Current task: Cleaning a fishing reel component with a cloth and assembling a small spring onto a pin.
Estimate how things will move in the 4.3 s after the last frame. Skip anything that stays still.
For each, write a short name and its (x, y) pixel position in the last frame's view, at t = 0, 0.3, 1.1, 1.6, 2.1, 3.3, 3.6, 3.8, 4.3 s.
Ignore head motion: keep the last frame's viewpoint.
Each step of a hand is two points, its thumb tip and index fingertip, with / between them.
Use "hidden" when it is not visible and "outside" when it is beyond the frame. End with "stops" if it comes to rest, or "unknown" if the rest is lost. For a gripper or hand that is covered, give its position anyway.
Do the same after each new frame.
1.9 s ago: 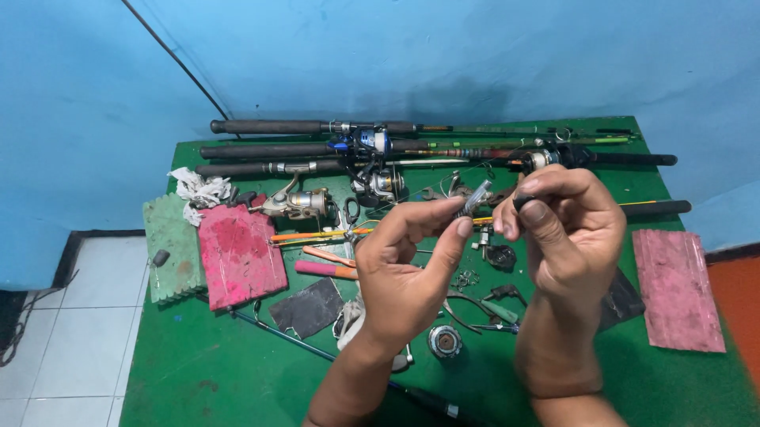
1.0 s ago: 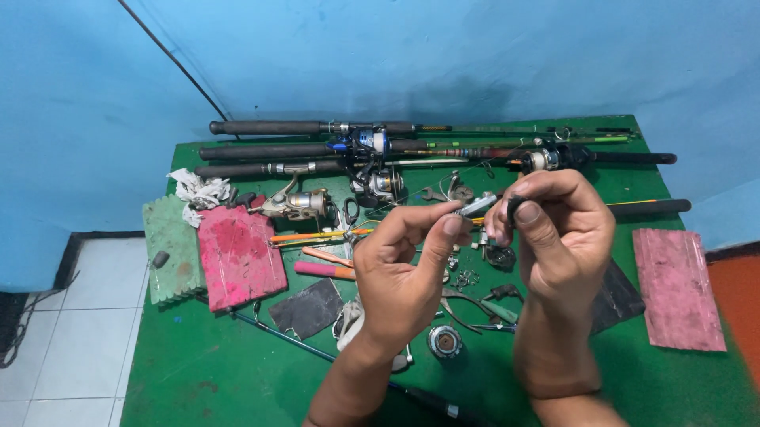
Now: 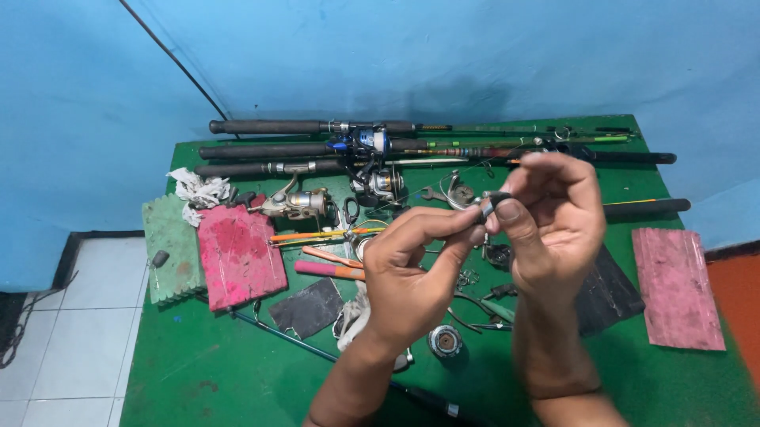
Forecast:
small black sandpaper piece: (496, 203) (482, 211) (478, 201) (487, 191) (489, 192) (474, 202) (480, 203) (490, 192) (494, 201)
left hand: (481, 230)/(476, 216) (471, 225)/(473, 216) (468, 220)/(476, 223) (471, 219)/(474, 218) (470, 218)/(473, 221) (469, 219)/(474, 222) (469, 222)/(475, 221) (479, 224)/(483, 223) (477, 226)/(482, 220)
right hand: (503, 199)/(530, 166) (483, 213)/(490, 188) (475, 204)/(478, 186) (484, 192)/(481, 178) (492, 189)/(486, 179) (476, 203)/(480, 181) (480, 207)/(487, 186) (497, 191)/(491, 184) (501, 200)/(502, 186)

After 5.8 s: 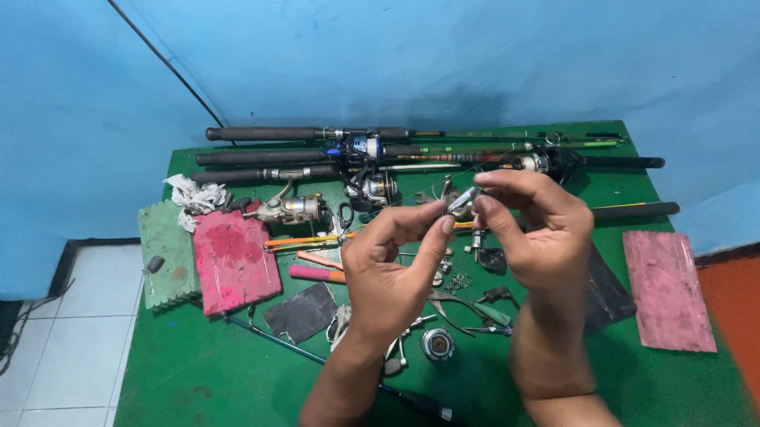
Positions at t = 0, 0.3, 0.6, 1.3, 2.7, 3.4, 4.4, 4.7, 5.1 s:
silver metal pinion shaft: (463, 200) (465, 202) (462, 202) (453, 190) (461, 199) (458, 198) (460, 199) (444, 190) (471, 202)
small black sandpaper piece: (481, 202) hidden hidden hidden hidden hidden hidden (497, 198) (476, 207)
left hand: (448, 222)/(442, 207) (451, 224)/(446, 210) (445, 220)/(442, 205) (429, 200)/(432, 180) (439, 208)/(443, 193) (437, 205)/(445, 190) (439, 208)/(443, 192) (428, 205)/(428, 188) (454, 223)/(451, 204)
right hand: (481, 198)/(483, 179) (482, 203)/(483, 185) (478, 205)/(482, 187) (471, 184)/(471, 180) (484, 194)/(484, 190) (479, 190)/(478, 189) (480, 192)/(481, 184) (504, 195)/(505, 179) (481, 206)/(506, 169)

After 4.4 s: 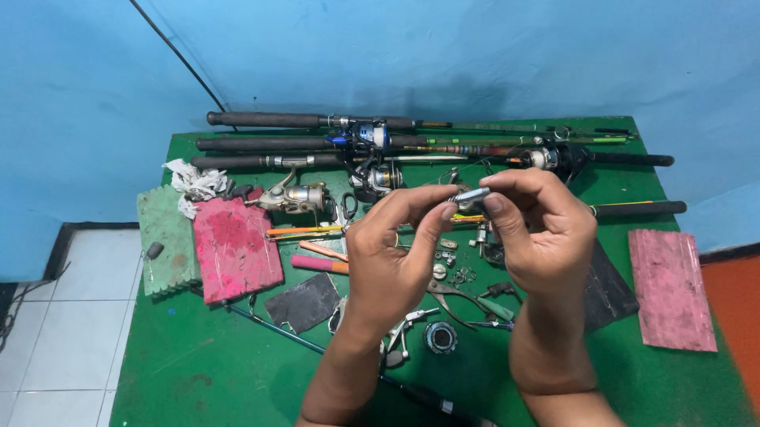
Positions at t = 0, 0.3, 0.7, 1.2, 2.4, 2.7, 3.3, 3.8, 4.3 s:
silver metal pinion shaft: (470, 195) (455, 184) (482, 198) (485, 199) (488, 196) (489, 193) (491, 190) (499, 206) (498, 213)
small black sandpaper piece: hidden (508, 195) (486, 203) (477, 204) (480, 197) (480, 194) (482, 193) (509, 187) (508, 188)
left hand: (451, 203)/(455, 186) (438, 200)/(439, 183) (465, 219)/(461, 199) (461, 215)/(466, 211) (468, 216)/(472, 222) (467, 214)/(477, 218) (475, 214)/(482, 219) (488, 218)/(488, 209) (493, 227)/(489, 215)
right hand: (490, 188)/(491, 180) (516, 191)/(517, 175) (492, 202)/(518, 165) (487, 197)/(490, 184) (484, 193)/(490, 183) (487, 191)/(489, 177) (490, 188)/(489, 180) (519, 187)/(511, 181) (521, 191)/(509, 195)

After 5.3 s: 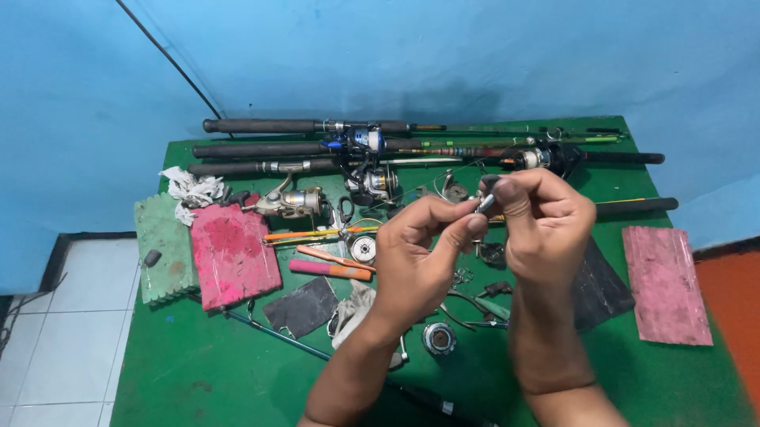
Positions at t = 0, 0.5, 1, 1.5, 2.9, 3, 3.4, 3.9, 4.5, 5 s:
silver metal pinion shaft: (484, 205) (486, 194) (471, 182) (480, 191) (474, 187) (482, 191) (482, 193) (485, 194) (456, 184) (454, 187)
small black sandpaper piece: (490, 183) (477, 192) (500, 195) (493, 194) (481, 189) (490, 195) (487, 197) (480, 201) (464, 174) (461, 177)
left hand: (478, 216)/(473, 205) (471, 212)/(469, 199) (461, 204)/(455, 183) (470, 213)/(465, 191) (463, 212)/(459, 190) (471, 212)/(464, 189) (467, 211)/(465, 195) (470, 214)/(465, 204) (452, 199)/(449, 184) (452, 203)/(448, 187)
right hand: (500, 177)/(496, 184) (487, 185)/(490, 184) (502, 197)/(503, 181) (495, 198)/(512, 191) (481, 202)/(492, 193) (486, 194)/(504, 186) (485, 197)/(476, 176) (488, 197)/(484, 183) (464, 176)/(461, 167) (457, 185)/(457, 173)

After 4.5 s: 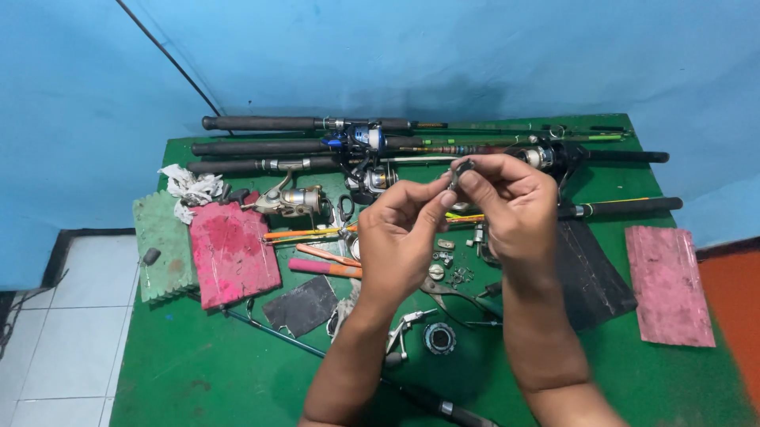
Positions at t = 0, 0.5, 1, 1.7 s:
small black sandpaper piece: (464, 170) (462, 172) (481, 162) (476, 163)

